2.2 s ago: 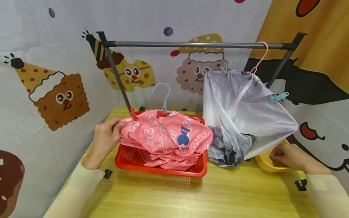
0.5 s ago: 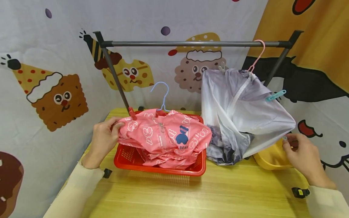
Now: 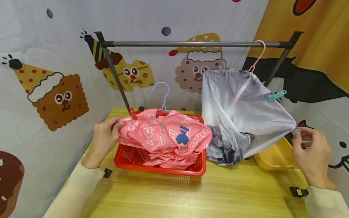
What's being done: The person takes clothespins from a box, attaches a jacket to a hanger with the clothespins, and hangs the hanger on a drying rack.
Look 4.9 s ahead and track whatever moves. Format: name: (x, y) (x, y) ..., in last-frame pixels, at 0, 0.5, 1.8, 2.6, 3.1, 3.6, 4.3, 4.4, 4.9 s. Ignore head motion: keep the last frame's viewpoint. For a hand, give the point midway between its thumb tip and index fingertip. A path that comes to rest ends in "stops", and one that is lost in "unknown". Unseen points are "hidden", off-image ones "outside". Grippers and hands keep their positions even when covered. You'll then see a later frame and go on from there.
pale gray-green clothespin: (297, 131) (301, 127) (298, 124) (282, 123) (267, 124) (256, 125) (239, 123) stops
right hand: (303, 132) (307, 126) (306, 123) (286, 123) (268, 124) (256, 126) (241, 124) stops

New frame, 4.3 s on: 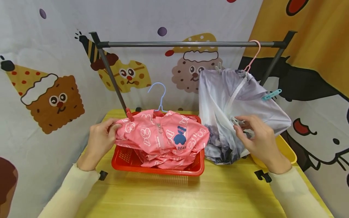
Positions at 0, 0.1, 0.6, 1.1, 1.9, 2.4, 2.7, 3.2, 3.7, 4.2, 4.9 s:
pale gray-green clothespin: (236, 122) (236, 122) (235, 124) (230, 125) (221, 126) (215, 126) (211, 127) (209, 127) (205, 123) (201, 119) (199, 117)
right hand: (238, 124) (237, 123) (236, 126) (231, 126) (221, 128) (216, 128) (213, 128) (209, 128) (208, 125) (204, 120) (202, 117)

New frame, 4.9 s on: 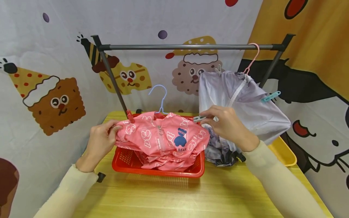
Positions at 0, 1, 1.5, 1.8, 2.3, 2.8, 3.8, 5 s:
pale gray-green clothespin: (199, 119) (196, 120) (194, 121) (194, 121) (192, 123) (190, 124) (188, 124) (191, 123)
right hand: (202, 119) (199, 118) (197, 119) (195, 120) (193, 121) (191, 122) (190, 123) (193, 130)

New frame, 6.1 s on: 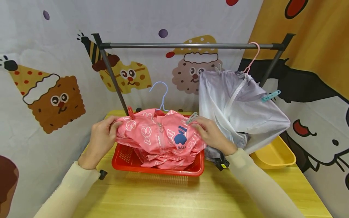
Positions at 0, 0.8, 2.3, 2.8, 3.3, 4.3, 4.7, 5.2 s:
pink patterned jacket: (162, 137) (163, 135) (165, 130) (165, 129) (166, 128) (167, 126) stops
light blue hanger: (163, 102) (165, 98) (177, 89) (178, 88) (180, 87) (185, 81) stops
pale gray-green clothespin: (191, 118) (194, 116) (201, 113) (202, 112) (203, 112) (206, 109) stops
red plastic basket: (158, 151) (158, 151) (159, 152) (160, 152) (159, 151) (155, 150) (152, 150) (146, 148)
left hand: (122, 121) (117, 118) (126, 135) (126, 136) (126, 135) (120, 134) (117, 135) (110, 134)
right hand: (191, 126) (193, 123) (199, 119) (200, 119) (201, 118) (204, 116) stops

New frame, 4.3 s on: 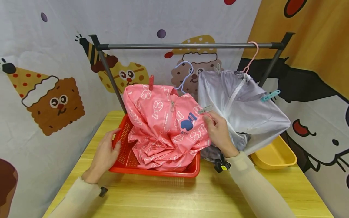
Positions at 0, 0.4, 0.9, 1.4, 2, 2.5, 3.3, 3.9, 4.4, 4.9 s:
red plastic basket: (155, 151) (151, 151) (145, 149) (141, 148) stops
left hand: (120, 135) (116, 136) (110, 135) (105, 135) (103, 136) (108, 134) (142, 135) (158, 148) (155, 152) (153, 152)

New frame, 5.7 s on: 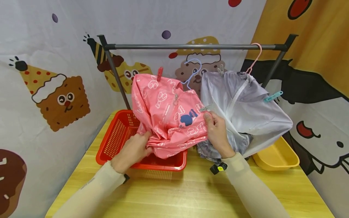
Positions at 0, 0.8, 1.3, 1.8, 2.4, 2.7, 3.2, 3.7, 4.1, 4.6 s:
pink patterned jacket: (170, 116) (173, 108) (179, 108) (185, 105) (192, 105) (196, 104) (202, 102) (206, 103) (208, 103) (209, 109)
light blue hanger: (190, 79) (202, 71) (203, 70) (207, 67) (211, 66) (214, 66) (218, 62) (219, 63) (220, 63) (225, 63)
pale gray-green clothespin: (207, 108) (214, 105) (218, 104) (226, 101) (232, 100) (234, 99) (239, 97) (241, 96) (242, 95) (245, 95)
left hand: (153, 145) (149, 130) (157, 126) (165, 121) (179, 118) (183, 118) (194, 117) (204, 121) (204, 125) (203, 136)
right hand: (204, 116) (210, 114) (215, 112) (222, 108) (229, 106) (230, 106) (235, 104) (237, 102) (238, 102) (241, 101)

